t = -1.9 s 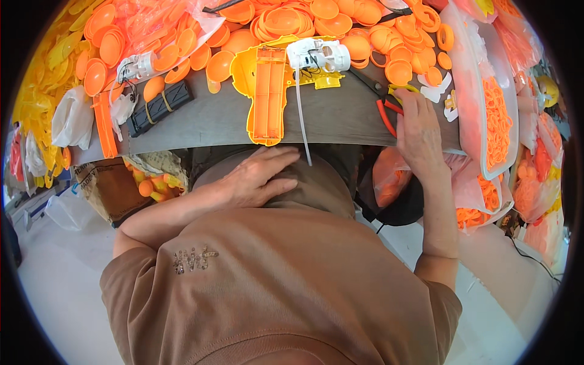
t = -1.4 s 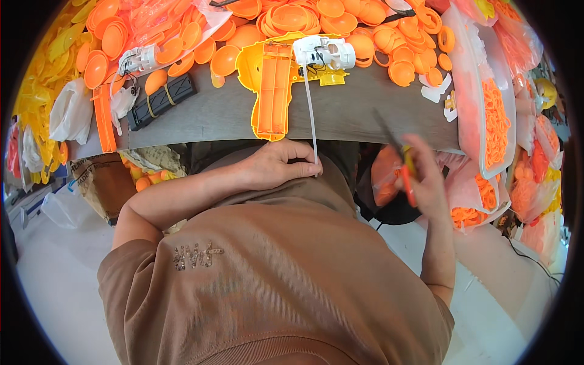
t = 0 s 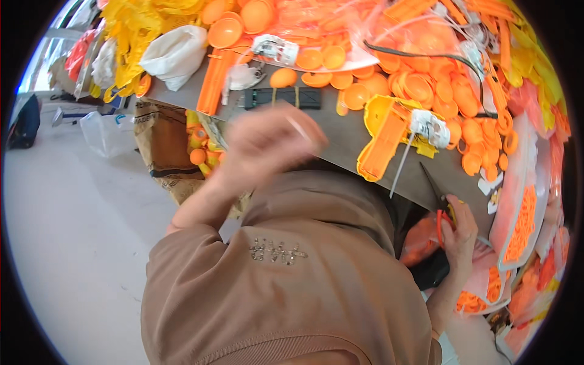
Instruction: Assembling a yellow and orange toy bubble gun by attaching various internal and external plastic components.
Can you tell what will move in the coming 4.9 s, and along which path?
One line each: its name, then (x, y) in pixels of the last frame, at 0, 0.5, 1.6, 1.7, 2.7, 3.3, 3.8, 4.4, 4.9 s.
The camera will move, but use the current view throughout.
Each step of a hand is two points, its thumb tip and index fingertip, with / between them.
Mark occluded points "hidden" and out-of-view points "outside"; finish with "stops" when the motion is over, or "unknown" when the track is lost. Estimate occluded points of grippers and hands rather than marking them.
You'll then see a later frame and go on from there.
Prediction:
scissors with red and yellow handles: (443, 204) (466, 184) stops
thin clear plastic tube: (401, 168) (401, 168) (425, 173) (425, 172) (430, 151) (430, 145) (430, 145) (419, 139) (414, 145)
translucent round plastic cap: hidden hidden hidden hidden (443, 153) (444, 148) (443, 147) (429, 146) (421, 147)
left hand: (306, 144)/(305, 142) (169, 33)/(166, 28) (418, 172)/(424, 168) (418, 171)/(424, 167) (419, 153)/(420, 148) (419, 146)/(420, 139) (420, 146)/(421, 140) (415, 141)/(419, 138) (413, 142)/(420, 132)
right hand: (445, 220)/(450, 198) (399, 211)/(414, 193) (524, 165)/(524, 168) (523, 165)/(523, 168) (459, 161)/(445, 146) (455, 160)/(448, 143) (453, 162)/(447, 143) (430, 159)/(435, 152) (425, 168)/(431, 154)

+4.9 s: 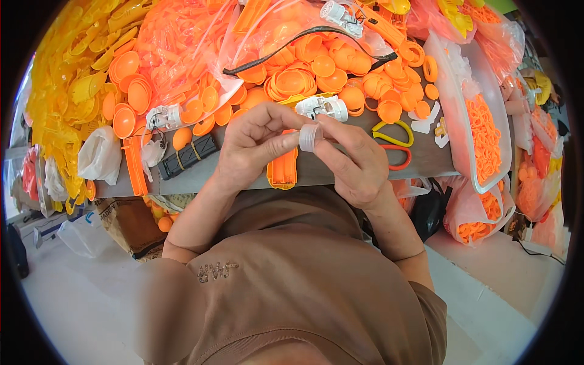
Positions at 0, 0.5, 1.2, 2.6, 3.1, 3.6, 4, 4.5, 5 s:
yellow and orange bubble gun body: (287, 137) (287, 137) (287, 137) (287, 137) (270, 168) (266, 168) (264, 168) (262, 166) (260, 165)
thin clear plastic tube: (303, 139) (301, 147) (348, 144) (331, 157) (325, 155) (318, 157) (318, 158) (314, 153) (314, 150)
translucent round plastic cap: (309, 138) (315, 149) (323, 137) (316, 139) (310, 137) (309, 138) (308, 137) (303, 132) (303, 131)
left hand: (295, 141)/(298, 127) (311, 163)/(309, 137) (321, 152)/(321, 129) (310, 145)/(321, 130) (306, 140)/(319, 126) (305, 137)/(315, 125) (305, 136)/(315, 125) (303, 135)/(313, 121) (300, 136)/(314, 122)
right hand: (326, 153)/(320, 140) (320, 153)/(318, 143) (372, 157)/(370, 154) (333, 142)/(332, 125) (329, 149)/(317, 132) (325, 154)/(313, 132) (324, 157)/(313, 131) (318, 162)/(312, 130) (320, 161)/(312, 128)

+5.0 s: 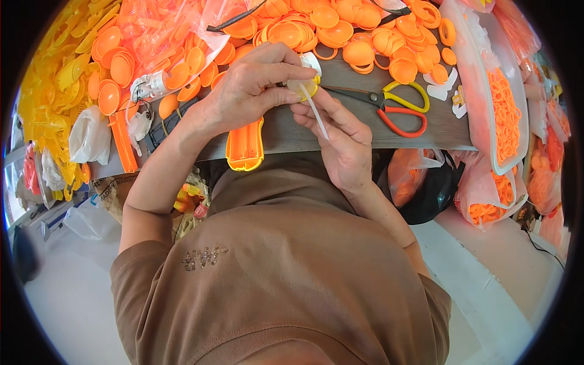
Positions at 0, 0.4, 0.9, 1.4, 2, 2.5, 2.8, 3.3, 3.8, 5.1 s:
yellow and orange bubble gun body: (248, 128) (245, 114) (243, 110) (243, 111) (269, 148) (275, 113) (273, 101) stops
thin clear plastic tube: (315, 111) (317, 100) (311, 95) (315, 98) (334, 123) (334, 120) (335, 118) stops
translucent round plastic cap: (298, 86) (293, 78) (290, 74) (291, 75) (313, 102) (320, 103) (320, 100) (324, 92) stops
small orange ring trigger: hidden hidden hidden hidden hidden hidden hidden hidden (523, 112) (294, 110)
left hand: (298, 95)/(314, 78) (290, 89)/(303, 70) (289, 82)/(299, 65) (289, 86)/(298, 67) (296, 113)/(320, 87) (273, 128)/(278, 87) (269, 116)/(273, 74) (254, 116)/(249, 78) (252, 125)/(243, 92) (276, 131)/(282, 94)
right hand: (322, 124)/(313, 86) (315, 122)/(309, 81) (311, 127)/(307, 82) (310, 127)/(308, 82) (340, 96)/(334, 78) (319, 105)/(332, 76) (315, 103)/(331, 74) (453, 89)/(461, 80) (517, 114)/(519, 113) (301, 125)/(304, 117)

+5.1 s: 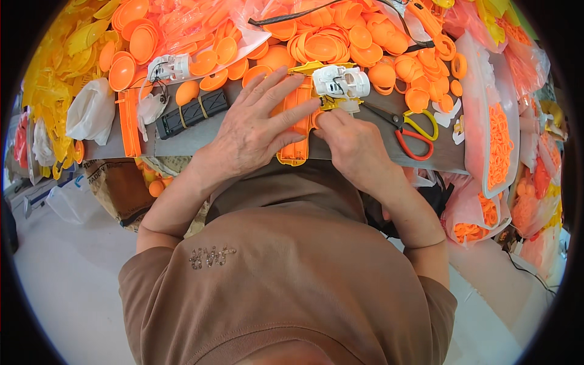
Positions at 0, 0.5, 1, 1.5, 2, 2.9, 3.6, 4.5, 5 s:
small orange ring trigger: (317, 119) (322, 123) (323, 120) (321, 120) (320, 121) (306, 127) (306, 124) stops
black battery pack with rubber bands: (192, 113) (192, 113) (196, 111) (214, 39) (285, 25) (277, 48) (282, 46) (271, 49) (273, 45)
left hand: (298, 137)/(313, 102) (305, 133)/(317, 111) (192, 130)/(178, 105) (219, 66)/(228, 35) (301, 46)/(293, 22) (288, 70)/(267, 39) (290, 68)/(272, 40) (293, 87)/(279, 49) (288, 73)/(269, 42)
right hand: (321, 134)/(326, 127) (325, 137)/(329, 131) (301, 177)/(307, 137) (298, 169)/(306, 140) (298, 169)/(305, 142) (292, 175)/(302, 146) (293, 175)/(300, 139) (294, 170)/(304, 131) (292, 172)/(302, 132)

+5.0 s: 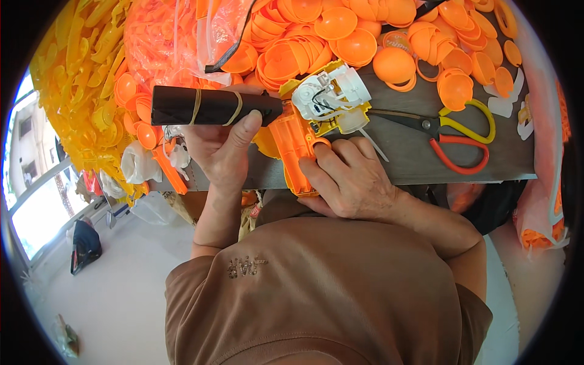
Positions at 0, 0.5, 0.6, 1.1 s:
black battery pack with rubber bands: (215, 107) (228, 138) (224, 136) (215, 111)
left hand: (255, 117)/(224, 91) (274, 129)/(242, 111) (271, 130)/(236, 117) (248, 119)/(212, 92)

